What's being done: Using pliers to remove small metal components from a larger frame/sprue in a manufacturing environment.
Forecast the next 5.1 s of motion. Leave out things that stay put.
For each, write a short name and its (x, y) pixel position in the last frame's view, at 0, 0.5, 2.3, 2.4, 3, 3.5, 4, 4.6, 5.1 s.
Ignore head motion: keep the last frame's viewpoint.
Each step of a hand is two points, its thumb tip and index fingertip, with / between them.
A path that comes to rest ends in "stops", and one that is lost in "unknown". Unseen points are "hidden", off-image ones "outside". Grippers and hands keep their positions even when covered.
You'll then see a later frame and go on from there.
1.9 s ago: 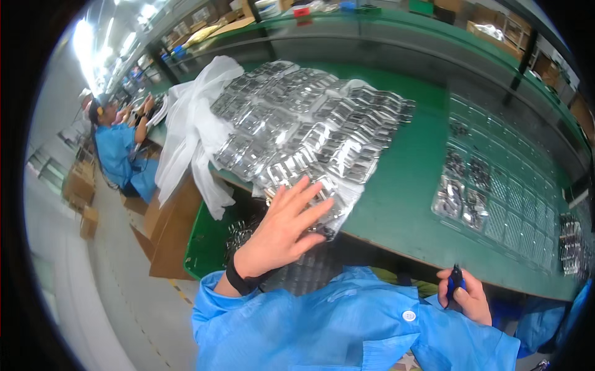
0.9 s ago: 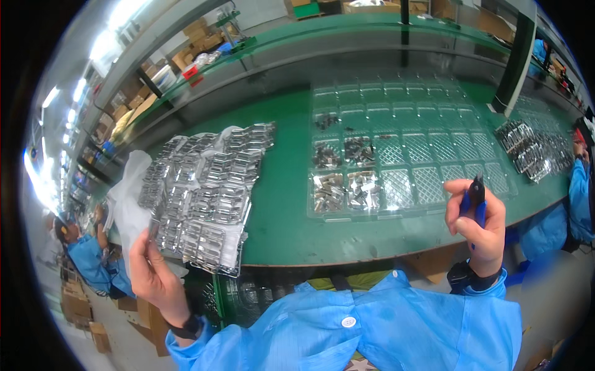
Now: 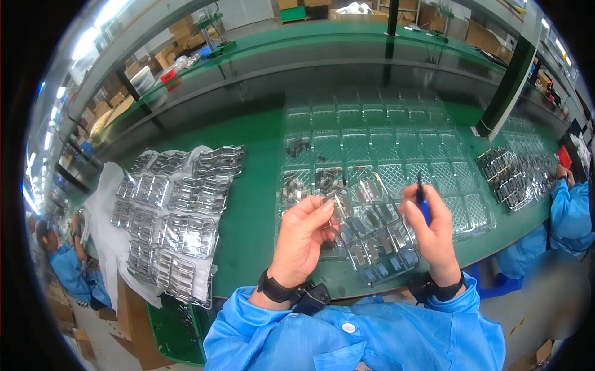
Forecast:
blue-handled cutting pliers: (422, 201) (378, 235) (414, 200) (415, 198) (377, 240) (376, 241) (377, 243) (414, 211) (413, 209)
metal sprue frame: (372, 227) (378, 245) (378, 230) (379, 230) (369, 232) (370, 234) (370, 234) (370, 226) (374, 220)
left hand: (328, 203)/(332, 208) (344, 211)/(346, 218) (343, 208)/(353, 213) (346, 211)/(354, 216) (344, 213)/(344, 224) (342, 214)/(346, 220) (344, 213)/(348, 220) (338, 210)/(340, 219) (331, 201)/(351, 212)
right hand: (405, 208)/(408, 195) (374, 244)/(367, 219) (395, 213)/(396, 200) (395, 211)/(397, 198) (372, 249)/(368, 223) (370, 248)/(368, 222) (370, 248)/(367, 222) (402, 216)/(396, 201) (397, 217)/(396, 200)

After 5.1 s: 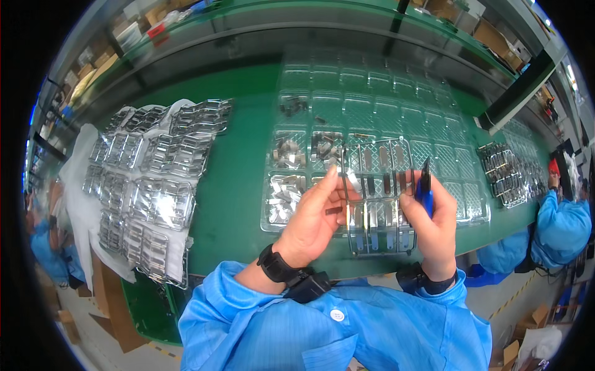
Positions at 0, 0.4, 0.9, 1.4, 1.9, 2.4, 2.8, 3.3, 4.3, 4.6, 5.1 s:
blue-handled cutting pliers: (424, 190) (426, 184) (431, 178) (379, 227) (377, 226) (381, 227) (436, 195) (440, 187) (378, 231) (376, 231) (433, 181)
metal sprue frame: (379, 197) (382, 191) (386, 187) (380, 181) (377, 183) (377, 185) (367, 175) (384, 174) (377, 176) (375, 177) (381, 176)
handful of small metal components: (334, 211) hidden hidden hidden hidden hidden hidden hidden hidden hidden (334, 224)
left hand: (332, 171)/(353, 185) (349, 181)/(360, 192) (355, 190)/(363, 196) (347, 188)/(352, 200) (350, 188)/(355, 202) (350, 191)/(355, 204) (343, 185)/(346, 198) (348, 186)/(361, 197) (351, 189)/(348, 206) (348, 191)/(350, 204) (344, 188)/(350, 197)
right hand: (406, 197)/(405, 177) (406, 189)/(405, 171) (410, 183)/(408, 168) (372, 227)/(374, 198) (367, 230)/(371, 197) (373, 230)/(371, 195) (414, 196)/(417, 173) (418, 190)/(417, 169) (368, 229)/(368, 199) (372, 234)/(368, 206) (414, 179)/(405, 165)

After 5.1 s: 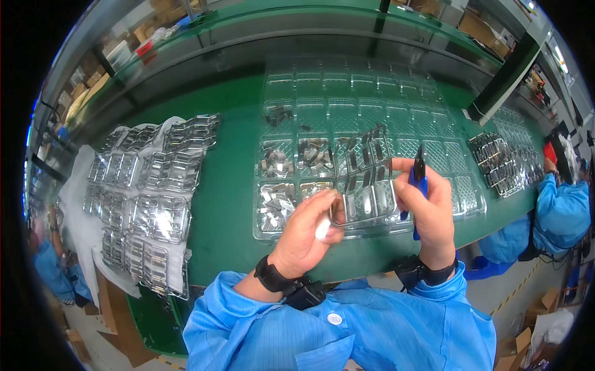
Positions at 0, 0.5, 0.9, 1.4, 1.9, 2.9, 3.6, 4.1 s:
blue-handled cutting pliers: (418, 178) (408, 173) (422, 184) (411, 202) (383, 217) (384, 216) (402, 198) (410, 192)
metal sprue frame: (365, 177) (360, 169) (361, 187) (361, 224) (359, 233) (358, 234) (365, 229) (354, 215)
left hand: (330, 192)/(337, 201) (334, 189)/(350, 204) (311, 163)/(339, 176) (346, 182)/(348, 184) (350, 189)/(351, 191) (350, 192)/(353, 192) (341, 181)/(357, 188) (347, 188)/(352, 194)
right hand: (398, 177)/(389, 164) (388, 175)/(385, 161) (402, 191)/(394, 176) (391, 204)/(392, 185) (371, 215)/(367, 187) (373, 220)/(365, 185) (382, 203)/(379, 194) (386, 194)/(390, 177)

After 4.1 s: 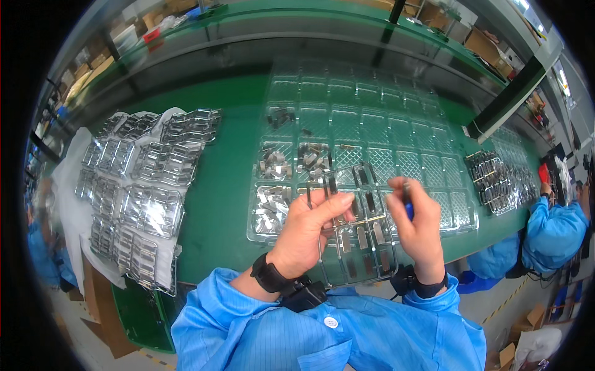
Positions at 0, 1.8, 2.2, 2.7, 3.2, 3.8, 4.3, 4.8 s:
blue-handled cutting pliers: (408, 204) (404, 197) (389, 225) (380, 236) (380, 235) (412, 204) (409, 202) (375, 236)
metal sprue frame: (351, 224) (356, 205) (345, 196) (349, 199) (347, 200) (340, 194) (344, 186) (337, 184)
left hand: (347, 196)/(351, 202) (356, 210)/(360, 206) (346, 206)/(350, 204) (348, 209)/(352, 206) (349, 211)/(351, 207) (343, 204)/(346, 202) (348, 210)/(361, 209) (343, 204)/(343, 205)
right hand: (383, 205)/(389, 189) (382, 200)/(379, 179) (379, 217)/(382, 197) (365, 235)/(362, 213) (366, 234)/(362, 213) (387, 209)/(384, 196) (384, 200)/(384, 187) (359, 234)/(365, 215)

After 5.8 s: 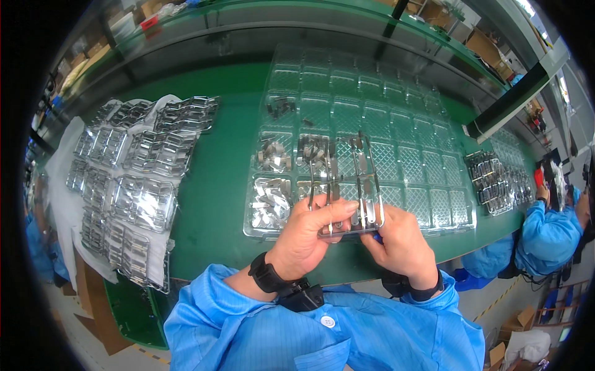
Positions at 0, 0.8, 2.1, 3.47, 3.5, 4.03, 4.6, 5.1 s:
blue-handled cutting pliers: (376, 236) (400, 203) (423, 194) (379, 224) (379, 224) (380, 224) (378, 223) (410, 204)
metal sprue frame: (344, 184) (344, 182) (383, 218) (361, 249) (361, 249) (362, 249) (358, 252) (361, 236)
left hand: (348, 203)/(348, 207) (351, 209)/(355, 206) (360, 190)/(362, 206) (352, 202)/(354, 204) (352, 202)/(354, 204) (352, 203)/(357, 201) (353, 203)/(353, 207) (345, 195)/(341, 205)
right hand: (363, 234)/(365, 213) (379, 203)/(375, 185) (408, 189)/(398, 185) (366, 223)/(367, 203) (366, 223)/(367, 203) (365, 223)/(365, 202) (367, 225)/(371, 209) (393, 208)/(385, 205)

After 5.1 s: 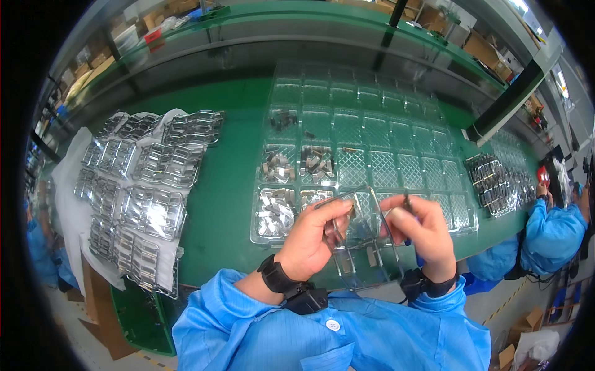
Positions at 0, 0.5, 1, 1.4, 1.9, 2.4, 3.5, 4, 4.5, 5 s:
blue-handled cutting pliers: (408, 209) (414, 200) (385, 231) (379, 234) (380, 233) (389, 231) (405, 201) (414, 305) (446, 192) (450, 183)
metal sprue frame: (362, 241) (365, 230) (357, 226) (357, 229) (356, 231) (355, 229) (361, 207) (339, 192) (385, 184) (407, 168)
handful of small metal components: (332, 237) hidden hidden hidden hidden hidden (344, 246) (337, 235) (339, 231) (343, 161)
left hand: (346, 202)/(343, 212) (346, 199)/(362, 210) (351, 205)/(351, 209) (352, 209)/(353, 211) (351, 211)/(352, 213) (349, 206)/(348, 208) (362, 217)/(365, 216) (335, 191)/(344, 217) (332, 188)/(360, 211) (347, 135)/(346, 145)
right hand: (392, 213)/(384, 211) (391, 204)/(386, 204) (373, 230)/(374, 215) (367, 237)/(366, 215) (368, 236)/(365, 215) (377, 226)/(378, 216) (385, 198)/(381, 193) (412, 305)/(385, 287) (426, 189)/(416, 178) (436, 175)/(431, 166)

